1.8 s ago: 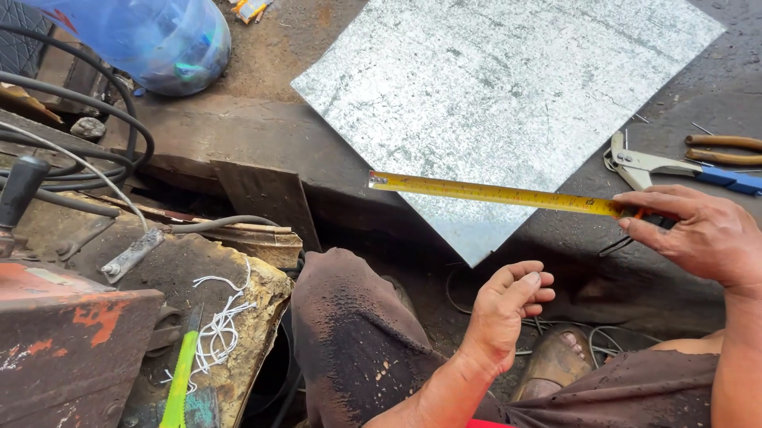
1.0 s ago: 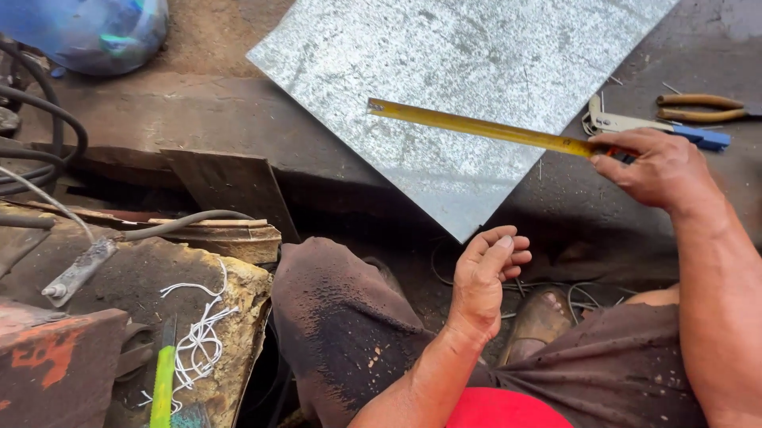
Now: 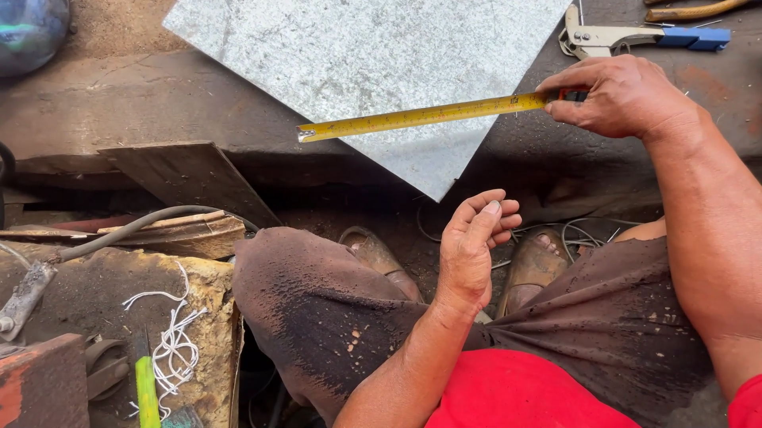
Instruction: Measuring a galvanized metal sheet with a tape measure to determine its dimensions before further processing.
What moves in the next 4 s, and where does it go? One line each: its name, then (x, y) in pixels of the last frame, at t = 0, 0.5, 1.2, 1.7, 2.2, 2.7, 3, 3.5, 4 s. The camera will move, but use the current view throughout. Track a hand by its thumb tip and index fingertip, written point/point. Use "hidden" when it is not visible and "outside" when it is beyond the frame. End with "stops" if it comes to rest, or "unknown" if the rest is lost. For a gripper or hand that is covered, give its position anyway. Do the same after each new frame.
yellow tape measure with orange case: (441, 114) (441, 115) (445, 110) (445, 107) (449, 93) (452, 79) (454, 50) outside outside
right hand: (555, 109)/(542, 88) (556, 111)/(544, 90) (561, 111)/(548, 90) (560, 109)/(549, 86) (560, 100)/(554, 73) (568, 89)/(558, 65) (573, 74)/(568, 49) (596, 42)/(597, 17) (599, 42)/(599, 12)

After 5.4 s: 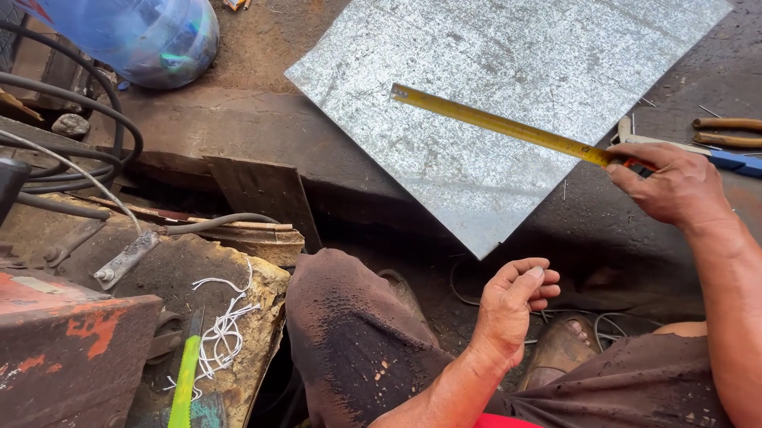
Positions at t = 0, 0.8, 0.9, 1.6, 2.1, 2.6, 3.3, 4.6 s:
yellow tape measure with orange case: (522, 132) (526, 157) (526, 147) (582, 70) (541, 112) (522, 160) (522, 146) (590, 213)
left hand: (537, 273)/(547, 265) (537, 273)/(548, 265) (538, 274)/(549, 266) (537, 269)/(547, 263) (539, 269)/(548, 263) (538, 269)/(547, 263) (520, 262)/(529, 254) (434, 212)/(433, 195)
right hand: (613, 169)/(610, 151) (614, 182)/(618, 164) (614, 179)/(620, 161) (649, 137)/(649, 123) (625, 156)/(628, 137) (607, 181)/(609, 165) (615, 176)/(613, 159) (726, 230)/(721, 206)

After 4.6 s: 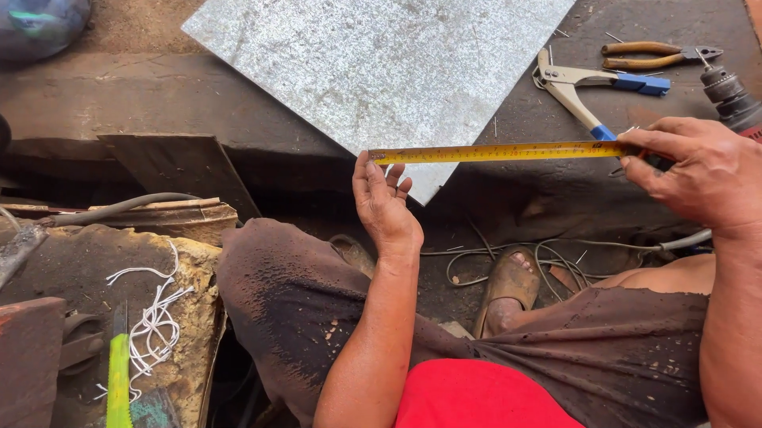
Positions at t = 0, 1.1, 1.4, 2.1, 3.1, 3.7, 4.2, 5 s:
yellow tape measure with orange case: (514, 151) (520, 150) (520, 151) (506, 164) (471, 167) (463, 166) (465, 166) (446, 167)
left hand: (368, 170)/(365, 154) (374, 167)/(372, 153) (374, 167)/(372, 153) (371, 168)/(372, 159) (393, 172)/(396, 163) (390, 173)/(394, 162) (390, 171)/(394, 162) (323, 165)/(334, 154)
right hand: (629, 151)/(624, 129) (630, 151)/(631, 129) (631, 150)/(627, 131) (611, 176)/(600, 155) (580, 171)/(565, 154) (574, 168)/(558, 154) (572, 168)/(557, 152) (603, 179)/(589, 164)

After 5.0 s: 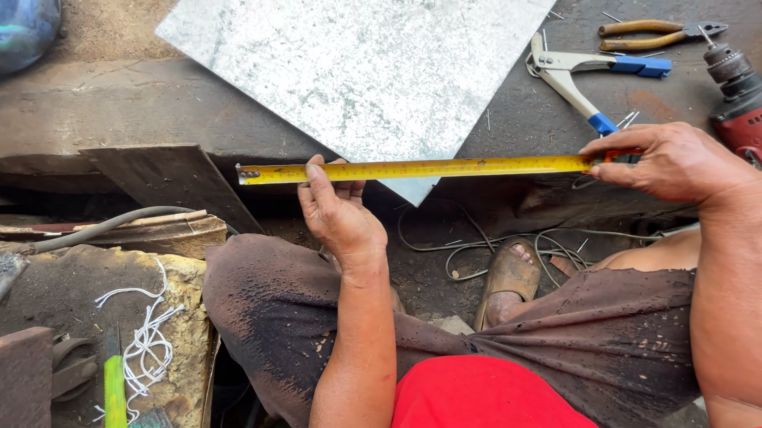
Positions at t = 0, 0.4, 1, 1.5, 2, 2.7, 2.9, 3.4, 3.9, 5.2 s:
yellow tape measure with orange case: (435, 168) (401, 174) (384, 105) (392, 99) (452, 97) (424, 100) (385, 109) (460, 140) (428, 111) (417, 109)
galvanized metal sheet: (381, 29) (381, 29) (381, 29) (381, 29) (385, 33) (368, 58) (368, 60) (347, 55) stops
left hand: (308, 173)/(319, 160) (398, 172)/(415, 163) (445, 175)/(452, 170) (434, 172)/(445, 169) (382, 187)/(364, 195) (339, 199)/(323, 202) (324, 199)/(316, 198) (291, 224)/(281, 216) (309, 212)/(304, 208) (309, 212)/(299, 213)
right hand: (598, 173)/(584, 156) (555, 194)/(543, 169) (466, 228)/(465, 195) (449, 219)/(444, 175) (470, 183)/(471, 154) (506, 180)/(502, 143) (521, 180)/(504, 146) (588, 118)/(548, 100) (542, 48)/(509, 46) (549, 5)/(516, 1)

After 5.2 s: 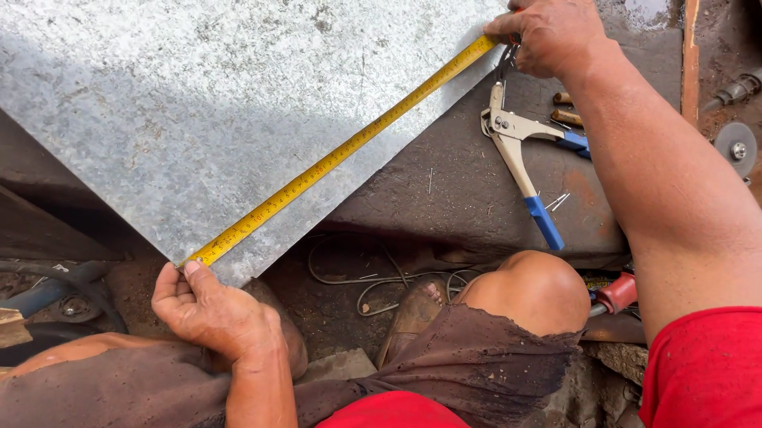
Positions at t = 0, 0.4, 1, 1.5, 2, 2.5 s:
left hand: (188, 268)/(171, 268) (195, 268)/(170, 269) (203, 268)/(175, 269) (204, 265)/(176, 269) (206, 265)/(178, 268) (212, 263)/(184, 264)
right hand: (521, 46)/(487, 26) (510, 55)/(482, 30) (510, 54)/(483, 40) stops

